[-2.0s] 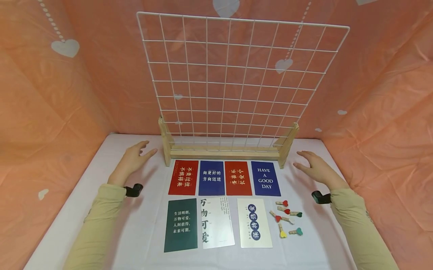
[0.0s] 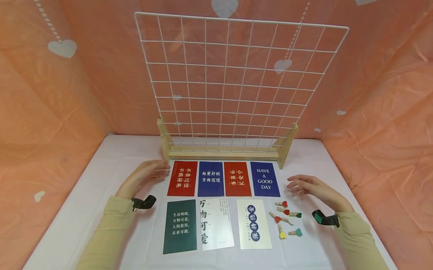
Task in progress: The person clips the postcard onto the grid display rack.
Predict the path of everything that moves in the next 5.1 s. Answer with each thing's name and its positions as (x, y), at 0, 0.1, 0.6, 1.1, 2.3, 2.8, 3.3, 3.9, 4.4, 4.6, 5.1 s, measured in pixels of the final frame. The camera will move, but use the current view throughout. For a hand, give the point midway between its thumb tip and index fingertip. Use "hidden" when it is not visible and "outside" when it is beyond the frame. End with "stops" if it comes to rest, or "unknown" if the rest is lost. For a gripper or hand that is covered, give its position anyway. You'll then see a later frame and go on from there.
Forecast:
red postcard with gold Chinese text: (183, 178) (183, 178) (183, 178) (183, 178) (183, 179) (183, 178) (182, 180) (182, 177) (180, 174) stops
left hand: (162, 164) (163, 165) (163, 167) (168, 170) (171, 172) (172, 171) (172, 172) (171, 169) (168, 165) stops
right hand: (289, 182) (289, 184) (286, 188) (286, 190) (282, 193) (282, 193) (281, 192) (282, 192) (282, 198) (281, 199) (280, 201)

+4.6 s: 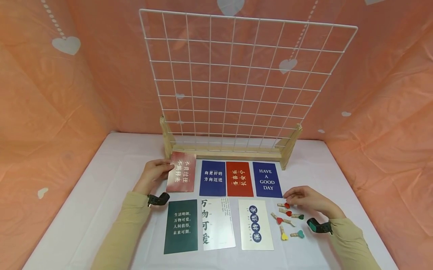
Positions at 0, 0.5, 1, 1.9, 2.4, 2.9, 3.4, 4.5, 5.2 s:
red postcard with gold Chinese text: (182, 172) (181, 170) (181, 166) (180, 159) (182, 157) (184, 155) (186, 152) (184, 141) (181, 132)
wooden clip with red heart: (284, 205) (284, 205) (284, 205) (284, 195) (277, 183) (268, 171) (257, 159) (244, 147) (238, 139)
left hand: (170, 164) (169, 162) (168, 160) (166, 152) (167, 150) (169, 148) (171, 145) (168, 134) (165, 125)
right hand: (284, 200) (282, 202) (283, 204) (284, 197) (278, 186) (268, 171) (257, 159) (242, 147) (236, 137)

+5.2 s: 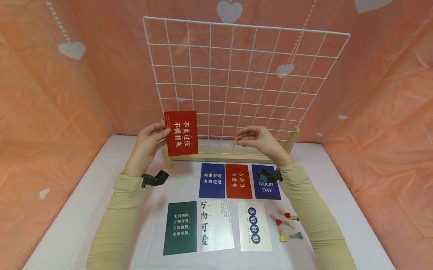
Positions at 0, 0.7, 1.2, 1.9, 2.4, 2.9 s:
red postcard with gold Chinese text: (181, 133) (182, 127) (182, 122) (182, 113) (182, 105) (179, 98)
wooden clip with red heart: (237, 141) (232, 134) (228, 125) (221, 111) (215, 97) (208, 85)
left hand: (166, 127) (166, 121) (166, 117) (164, 108) (164, 100) (162, 93)
right hand: (235, 139) (230, 133) (226, 123) (219, 109) (213, 95) (206, 82)

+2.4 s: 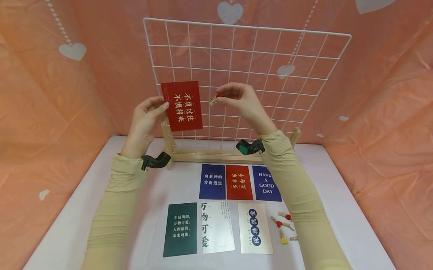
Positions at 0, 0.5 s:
wooden clip with red heart: (215, 98) (208, 86)
right hand: (214, 96) (207, 83)

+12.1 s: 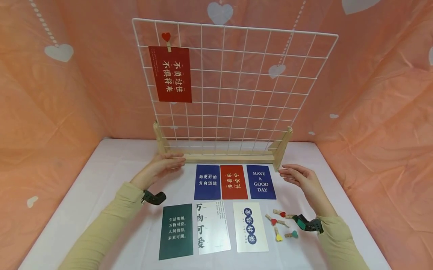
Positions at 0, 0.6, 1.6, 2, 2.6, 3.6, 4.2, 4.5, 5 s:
left hand: (179, 159) (183, 164) (190, 166) (192, 166) (194, 167) (195, 168) (195, 167) stops
right hand: (283, 167) (286, 182) (286, 196) (285, 197) (285, 199) (285, 200) (285, 200) (284, 202) (280, 206)

